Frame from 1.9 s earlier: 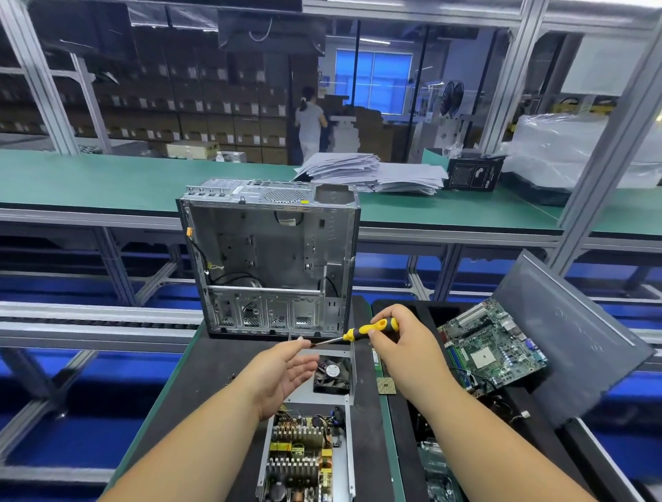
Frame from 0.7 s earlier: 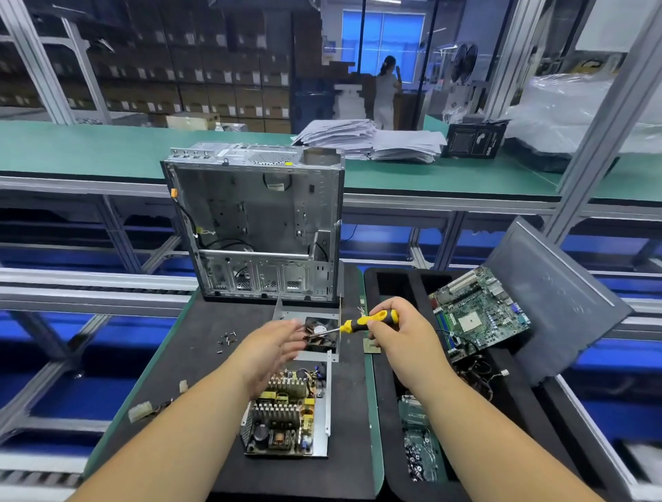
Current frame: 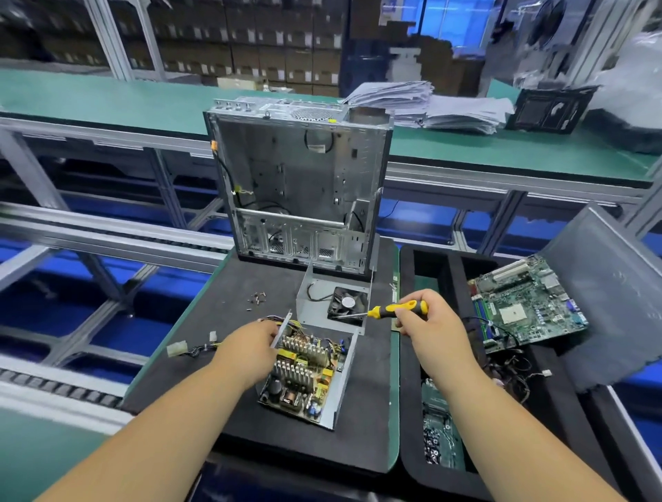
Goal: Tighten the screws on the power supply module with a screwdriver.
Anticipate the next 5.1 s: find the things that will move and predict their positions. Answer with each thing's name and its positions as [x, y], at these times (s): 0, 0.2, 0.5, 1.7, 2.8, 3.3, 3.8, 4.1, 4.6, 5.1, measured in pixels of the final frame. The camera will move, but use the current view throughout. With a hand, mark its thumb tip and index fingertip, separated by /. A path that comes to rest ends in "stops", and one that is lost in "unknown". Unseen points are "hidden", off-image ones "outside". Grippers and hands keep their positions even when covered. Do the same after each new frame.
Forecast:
yellow and black screwdriver: [379, 312] [377, 312] [372, 304] [330, 288] [352, 235] [342, 236] [330, 236] [339, 234] [385, 246] [405, 261]
open power supply module with cables: [306, 373] [305, 373] [303, 376] [303, 380] [303, 380] [303, 380] [303, 380] [305, 381] [325, 372] [336, 376]
left hand: [271, 347]/[275, 342] [273, 343]/[279, 333] [279, 334]/[294, 328] [265, 314]/[281, 306] [324, 294]/[337, 289] [314, 283]/[334, 279] [301, 292]/[294, 281] [275, 347]/[276, 344] [323, 324]/[335, 322] [324, 321]/[332, 301]
right hand: [399, 309]/[399, 308] [397, 307]/[398, 306] [392, 301]/[391, 298] [354, 291]/[346, 290] [356, 257]/[351, 243] [331, 258]/[341, 252] [320, 265]/[333, 252] [330, 263]/[339, 250] [377, 275]/[387, 268] [397, 289]/[404, 279]

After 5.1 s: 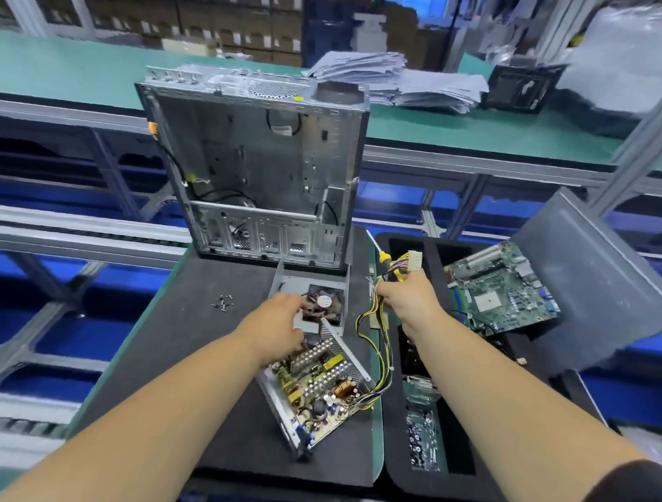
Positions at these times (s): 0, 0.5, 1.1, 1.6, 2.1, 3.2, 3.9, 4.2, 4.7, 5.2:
yellow and black screwdriver: [385, 258] [364, 241] [346, 222] [310, 268] [304, 321] [300, 386] [273, 381] [262, 372] [256, 374] [256, 379]
open power supply module with cables: [316, 385] [317, 385] [292, 360] stops
small metal screw: hidden hidden hidden hidden [263, 298] [253, 400] hidden hidden hidden hidden
left hand: [300, 328]/[307, 304] [262, 378]/[254, 349] [259, 326]/[261, 325] [247, 267]/[252, 273] [256, 293]/[260, 296] [264, 413]/[249, 338] [264, 401]/[245, 334] stops
right hand: [378, 289]/[384, 277] [360, 271]/[370, 249] [353, 237]/[354, 227] [325, 280]/[320, 275] [320, 334]/[322, 330] [318, 381]/[316, 382] [279, 376]/[282, 372] [271, 365]/[260, 364] [252, 354]/[272, 355] [249, 357]/[273, 355]

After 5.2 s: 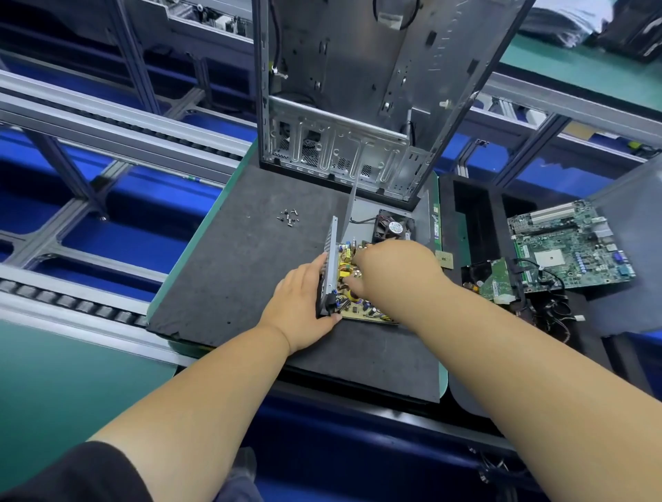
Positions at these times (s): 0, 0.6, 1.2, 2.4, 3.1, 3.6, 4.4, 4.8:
right hand: [345, 269]/[367, 270] [353, 247]/[380, 269] [348, 252]/[379, 272] [348, 252]/[374, 274] [358, 246]/[387, 275] [348, 262]/[369, 272] [356, 267]/[357, 256] [352, 260]/[371, 270]

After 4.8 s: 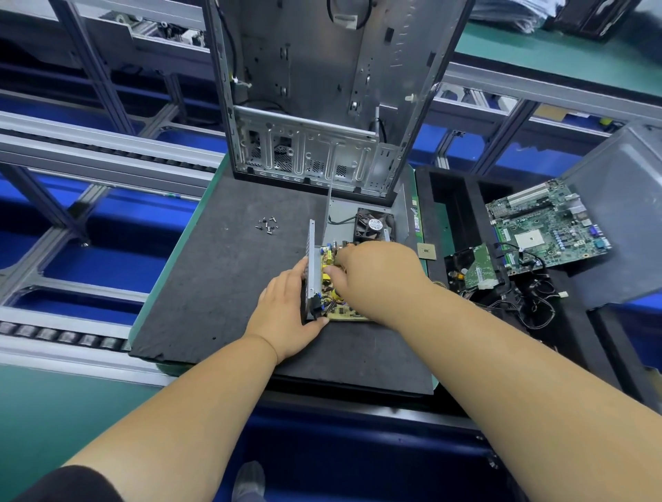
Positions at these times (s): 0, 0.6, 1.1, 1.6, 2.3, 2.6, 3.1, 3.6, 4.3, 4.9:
yellow and black screwdriver: [337, 293] [338, 293] [339, 293] [332, 294] [341, 281] [343, 218] [321, 182] [325, 170] [337, 154] [359, 184]
small metal screw: hidden hidden hidden hidden hidden hidden hidden hidden [291, 180] [315, 202]
left hand: [325, 316]/[305, 255] [325, 318]/[305, 255] [324, 317]/[305, 255] [325, 317]/[306, 254] [319, 323]/[308, 259] [278, 282]/[285, 254] [254, 228]/[259, 222] [259, 216]/[263, 219] [284, 181]/[287, 180] [312, 201]/[315, 202]
right hand: [329, 261]/[349, 270] [336, 268]/[347, 262] [324, 260]/[352, 271] [317, 272]/[333, 262] [334, 266]/[347, 259] [346, 205]/[352, 203] [329, 179]/[328, 177] [334, 167]/[333, 165] [371, 144]/[365, 144] [392, 185]/[387, 176]

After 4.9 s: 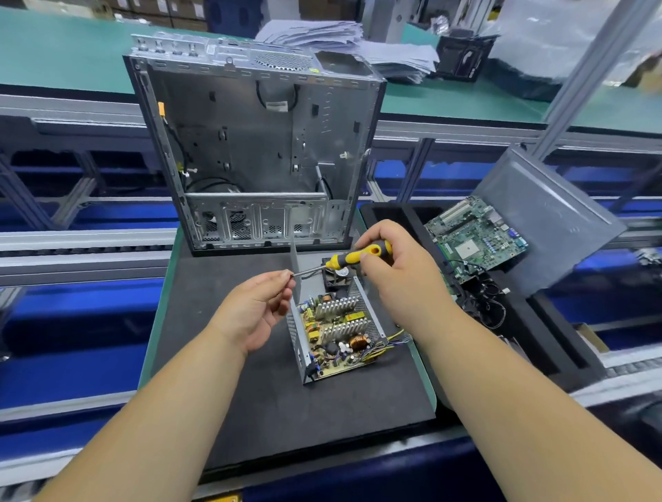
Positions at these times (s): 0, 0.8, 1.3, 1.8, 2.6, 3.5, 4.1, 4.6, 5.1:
yellow and black screwdriver: [337, 262] [464, 279] [468, 300] [469, 302] [498, 304] [490, 312] [476, 309] [457, 299] [414, 334]
small metal screw: [293, 275] [399, 289] [422, 315] [426, 312] [451, 314] [438, 320] [425, 319] [407, 310] hidden
left hand: [289, 275]/[292, 275] [392, 294]/[401, 288] [363, 345]/[365, 316] [393, 357]/[368, 335] [396, 364]/[391, 354] [401, 367]/[394, 358] [380, 363]/[379, 368] [364, 331]/[356, 322] [319, 322]/[328, 305]
right hand: [365, 257]/[360, 251] [496, 263]/[492, 268] [499, 286]/[495, 290] [501, 290]/[496, 293] [534, 292]/[528, 295] [528, 299]/[524, 304] [515, 296]/[510, 300] [494, 286]/[488, 290] [439, 315]/[438, 322]

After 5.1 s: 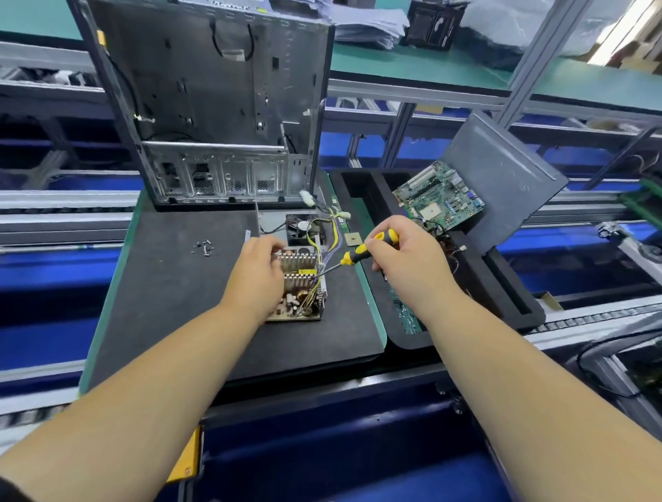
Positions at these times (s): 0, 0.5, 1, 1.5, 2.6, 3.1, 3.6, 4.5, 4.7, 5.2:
yellow and black screwdriver: [350, 258] [327, 293] [319, 295] [321, 295] [310, 294] [314, 290] hidden hidden hidden hidden
left hand: [272, 261]/[282, 246] [307, 320]/[297, 268] [311, 319]/[298, 272] stops
right hand: [373, 240]/[371, 245] [330, 280]/[336, 277] [319, 282]/[324, 275] [336, 285]/[321, 277] [301, 277]/[314, 270] [308, 280]/[316, 266] [307, 259]/[321, 262] [318, 276]/[320, 264] [312, 269]/[330, 270] [317, 271]/[314, 261]

